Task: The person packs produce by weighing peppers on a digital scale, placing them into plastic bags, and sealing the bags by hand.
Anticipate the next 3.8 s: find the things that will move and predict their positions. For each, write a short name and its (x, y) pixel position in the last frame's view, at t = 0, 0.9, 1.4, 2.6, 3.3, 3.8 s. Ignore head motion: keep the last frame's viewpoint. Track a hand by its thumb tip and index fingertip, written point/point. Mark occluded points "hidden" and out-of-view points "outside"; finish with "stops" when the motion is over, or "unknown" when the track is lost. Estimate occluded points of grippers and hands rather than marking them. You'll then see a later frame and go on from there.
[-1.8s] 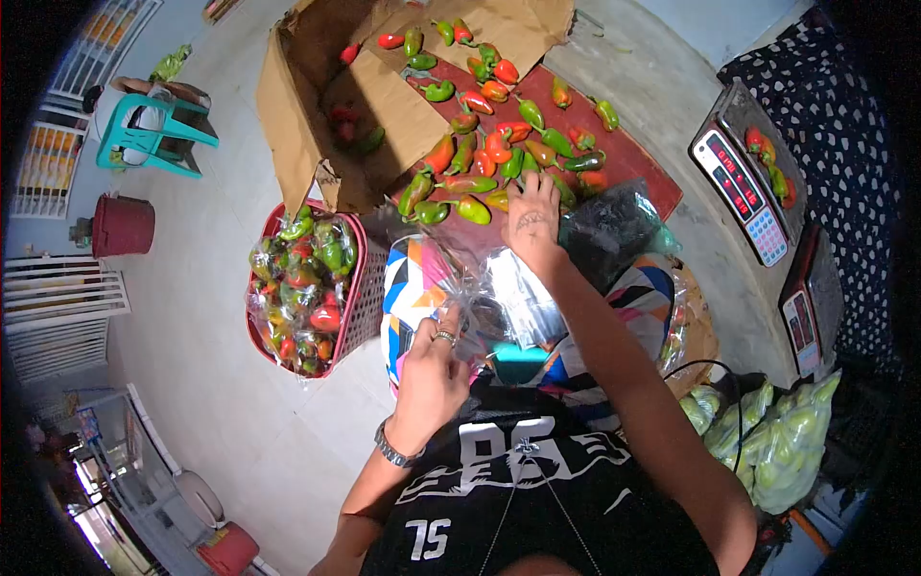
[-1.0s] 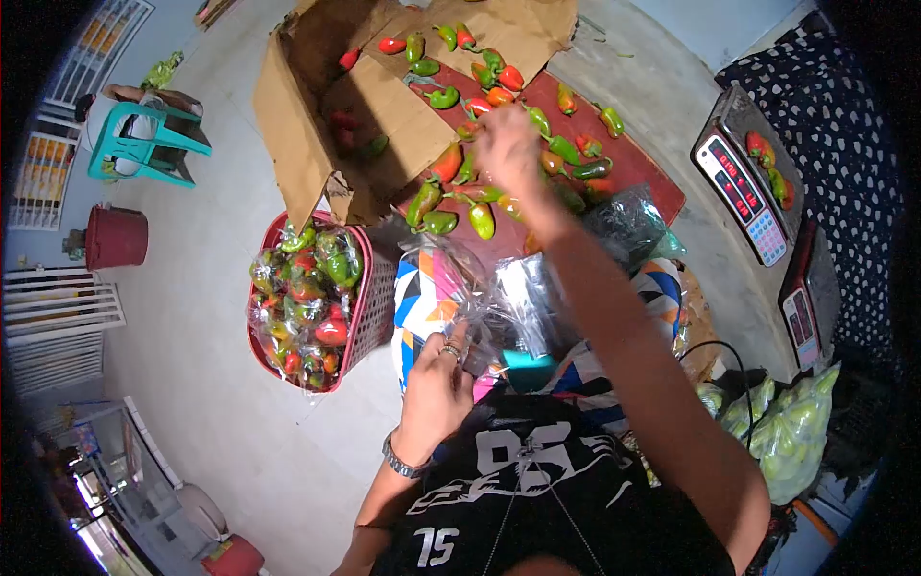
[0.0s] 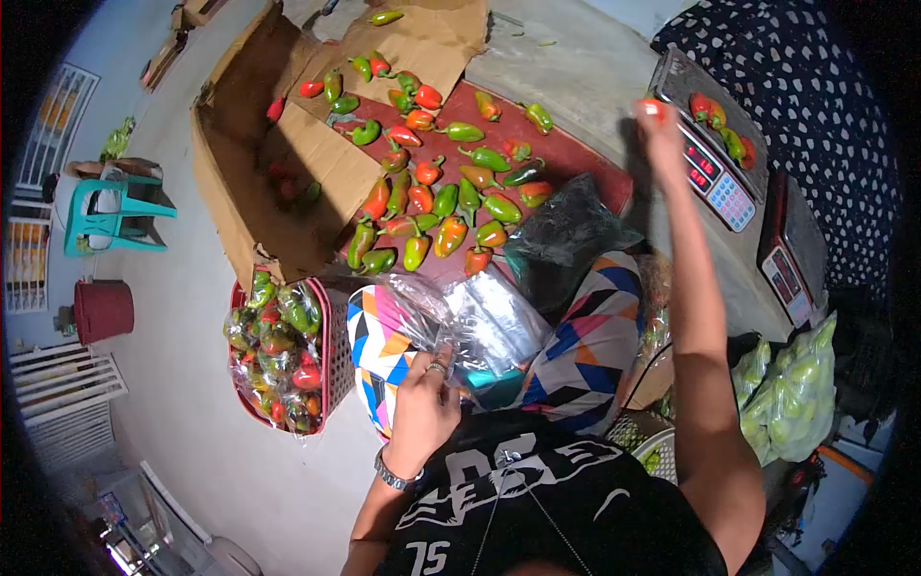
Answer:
clear plastic bag: (423, 314) (447, 299) (433, 310) (424, 332) stops
red pepper: (699, 107) (699, 107) hidden (465, 262) (492, 241) (499, 260)
small red-orange pepper: (655, 109) (723, 122) stops
left hand: (447, 387)/(449, 346) (478, 382)/(481, 339) (464, 395)/(468, 358) (437, 412)/(417, 350) (434, 404)/(416, 345) (425, 405)/(407, 344)
right hand: (637, 106)/(641, 107) (728, 110)/(741, 110) (697, 98)/(709, 90) (464, 277)/(469, 245) (492, 245)/(490, 236) (488, 263)/(491, 244)

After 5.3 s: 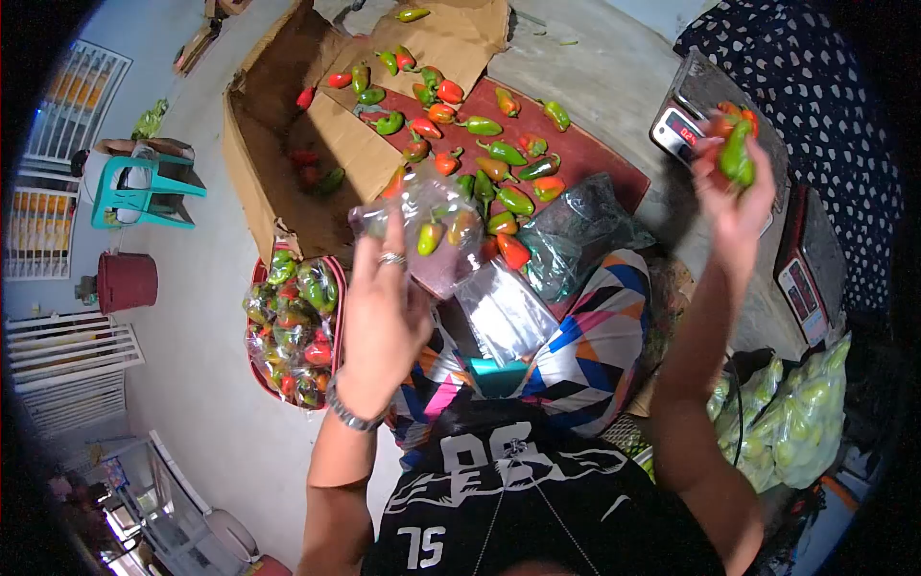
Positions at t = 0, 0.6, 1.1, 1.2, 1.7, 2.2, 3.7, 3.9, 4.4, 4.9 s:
clear plastic bag: (424, 230) (418, 264) (369, 315) (365, 312) (275, 335) (259, 321) (326, 294) (325, 292) (323, 294) (406, 263)
green pepper: (735, 153) (430, 287) (359, 301) (343, 300) (287, 309) (287, 299) (346, 290) (348, 287) (349, 288) (394, 257)
red pepper: (512, 251) (512, 251) (502, 253) (500, 253) (535, 220) (414, 192) (750, 122) (750, 122) (721, 101) (677, 73)
small red-orange pepper: (745, 118) (745, 118) (745, 118) (745, 118) (745, 118) (745, 118) (745, 118) (745, 118) (718, 99) (699, 67)
left hand: (401, 294)/(399, 210) (406, 326)/(391, 261) (334, 365)/(316, 277) (321, 380)/(307, 289) (251, 392)/(218, 327) (237, 399)/(197, 320) (296, 358)/(266, 286) (293, 354)/(261, 282) (289, 357)/(255, 289) (361, 337)/(357, 237)
right hand: (742, 142)/(716, 126) (430, 273)/(422, 259) (467, 262)/(468, 250) (501, 236)/(507, 230) (516, 205)/(522, 208) (405, 205)/(401, 191) (761, 137)/(775, 136) (761, 125)/(775, 133) (715, 101)/(734, 96) (707, 50)/(695, 53)

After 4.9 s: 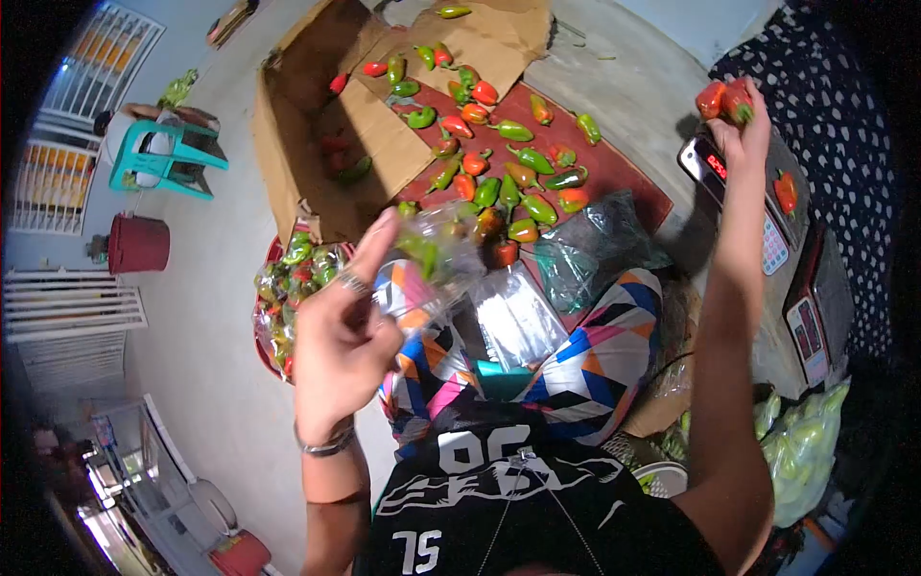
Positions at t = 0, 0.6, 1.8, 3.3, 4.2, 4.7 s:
clear plastic bag: (432, 259) (466, 297) (452, 292) (478, 353) (429, 383) (431, 311)
green pepper: (422, 252) hidden (426, 341) (443, 381) (405, 382) hidden
red pepper: (711, 101) (480, 274) hidden (479, 387) (432, 394) hidden
small red-orange pepper: (738, 102) (491, 270) hidden (484, 383) (446, 387) hidden
left hand: (378, 328)/(386, 228) (446, 325)/(451, 234) (438, 287)/(375, 272) (480, 346)/(492, 340) (460, 355)/(449, 370) (425, 296)/(426, 285)
right hand: (743, 82)/(731, 83) (519, 239)/(474, 231) (524, 258)/(531, 243) (492, 212)/(484, 259) (483, 368)/(503, 343) (505, 259)/(505, 293)

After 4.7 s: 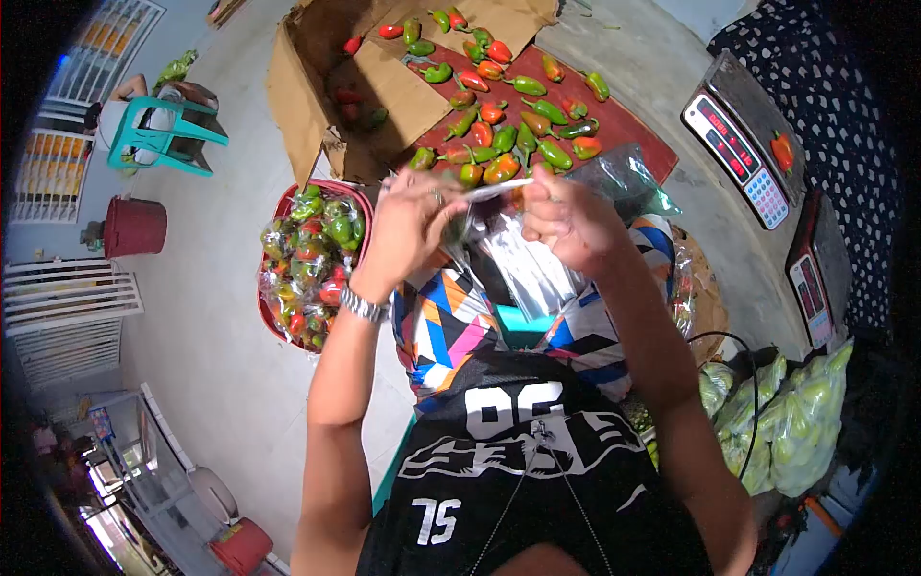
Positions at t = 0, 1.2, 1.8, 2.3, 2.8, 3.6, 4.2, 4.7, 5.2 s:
clear plastic bag: (468, 223) (505, 233) (529, 242) (511, 221) (655, 233) (547, 250) (544, 268) (511, 285) (526, 246)
green pepper: hidden (487, 244) hidden hidden (641, 269) (533, 246) (526, 264) (492, 275) hidden
red pepper: hidden (516, 242) (529, 242) hidden hidden (542, 266) (551, 285) (510, 312) (530, 254)
small red-orange pepper: hidden hidden hidden hidden hidden (564, 240) (564, 253) (532, 275) hidden
left hand: (461, 210)/(461, 201) (495, 192)/(495, 193) (523, 216)/(530, 208) (501, 194)/(500, 196) (609, 195)/(604, 180) (563, 212)/(564, 208) (540, 226)/(551, 216) (517, 233)/(528, 232) (516, 210)/(518, 200)
right hand: (543, 168)/(544, 200) (534, 195)/(535, 221) (565, 220)/(564, 236) (523, 195)/(524, 217) (590, 216)/(559, 198) (565, 213)/(561, 217) (564, 246)/(548, 219) (553, 256)/(533, 228) (542, 220)/(548, 227)

